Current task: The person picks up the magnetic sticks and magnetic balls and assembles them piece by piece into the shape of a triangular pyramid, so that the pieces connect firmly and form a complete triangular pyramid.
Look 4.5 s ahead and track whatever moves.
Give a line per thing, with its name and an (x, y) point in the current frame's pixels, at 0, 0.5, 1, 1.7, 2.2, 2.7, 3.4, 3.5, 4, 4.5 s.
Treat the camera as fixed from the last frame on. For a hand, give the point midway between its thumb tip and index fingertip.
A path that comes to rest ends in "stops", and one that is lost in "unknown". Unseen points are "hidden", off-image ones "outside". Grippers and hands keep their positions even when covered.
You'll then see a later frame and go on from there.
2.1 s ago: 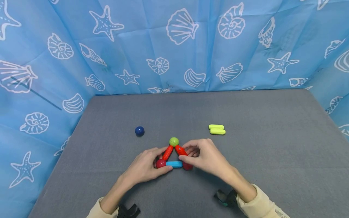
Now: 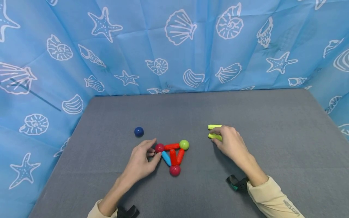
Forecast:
red magnetic stick: (173, 157) (173, 157) (175, 161) (174, 158) (173, 155) (172, 154) (172, 153) (172, 155) (164, 148) (165, 142)
yellow-green magnetic stick: (215, 137) (209, 140) (190, 148) (187, 151) (186, 150) (185, 150) (184, 150) (184, 152) (175, 154) (172, 151)
left hand: (163, 148) (172, 152) (176, 156) (177, 159) (176, 160) (176, 158) (176, 157) (176, 157) (163, 152) (169, 149)
right hand: (215, 136) (209, 140) (190, 148) (186, 152) (185, 150) (186, 152) (185, 152) (185, 153) (211, 127) (214, 132)

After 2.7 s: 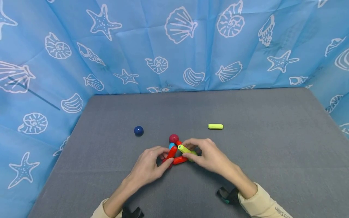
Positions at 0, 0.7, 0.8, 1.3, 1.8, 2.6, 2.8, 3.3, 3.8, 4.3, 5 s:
magnetic triangle base of balls and sticks: (177, 153) (177, 152) (178, 154) (172, 152) (172, 149) (178, 153) (178, 153) (177, 154) (177, 153) (178, 154) (171, 162)
red magnetic stick: (172, 153) (172, 153) (172, 154) (164, 148) (164, 142) (175, 145) (175, 145) (174, 145) (174, 145) (174, 145) (163, 155)
yellow-green magnetic stick: (185, 150) (184, 150) (184, 152) (175, 153) (172, 151) (174, 156) (174, 157) (174, 156) (174, 156) (174, 157) (169, 166)
yellow-green magnetic stick: (215, 126) (215, 126) (215, 126) (215, 127) (213, 131) (196, 141) (190, 146) (187, 148) (185, 150) (184, 150) (176, 154)
left hand: (175, 158) (175, 157) (176, 157) (163, 152) (169, 149) (176, 153) (176, 153) (176, 153) (176, 153) (176, 152) (169, 162)
right hand: (186, 152) (185, 151) (185, 152) (211, 127) (214, 131) (197, 143) (192, 148) (188, 151) (186, 151) (185, 151) (178, 154)

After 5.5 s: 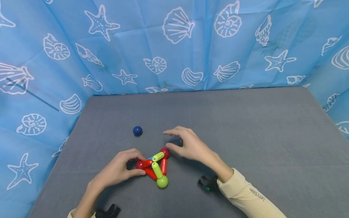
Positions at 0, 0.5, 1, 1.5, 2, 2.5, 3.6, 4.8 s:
magnetic triangle base of balls and sticks: (156, 167) (145, 174) (144, 175) (146, 173) (156, 165) (168, 159) (173, 157) (174, 158)
red magnetic stick: (147, 163) (134, 172) (134, 172) (135, 171) (146, 164) (161, 158) (162, 156) (164, 157)
yellow-green magnetic stick: (157, 170) (144, 179) (143, 179) (147, 177) (158, 168) (173, 159) (177, 153) (179, 156)
yellow-green magnetic stick: (158, 157) (146, 165) (146, 165) (147, 163) (156, 155) (169, 147) (176, 144) hidden
dark blue magnetic ball: (137, 131) (137, 131) (138, 131) (148, 134) (168, 129) (173, 129) (170, 146) (172, 149)
left hand: (150, 169) (139, 174) (139, 174) (141, 173) (150, 170) (163, 163) (173, 156) (172, 157)
right hand: (168, 140) (148, 130) (138, 132) (148, 135) (168, 130) (174, 129) (168, 148) (173, 151)

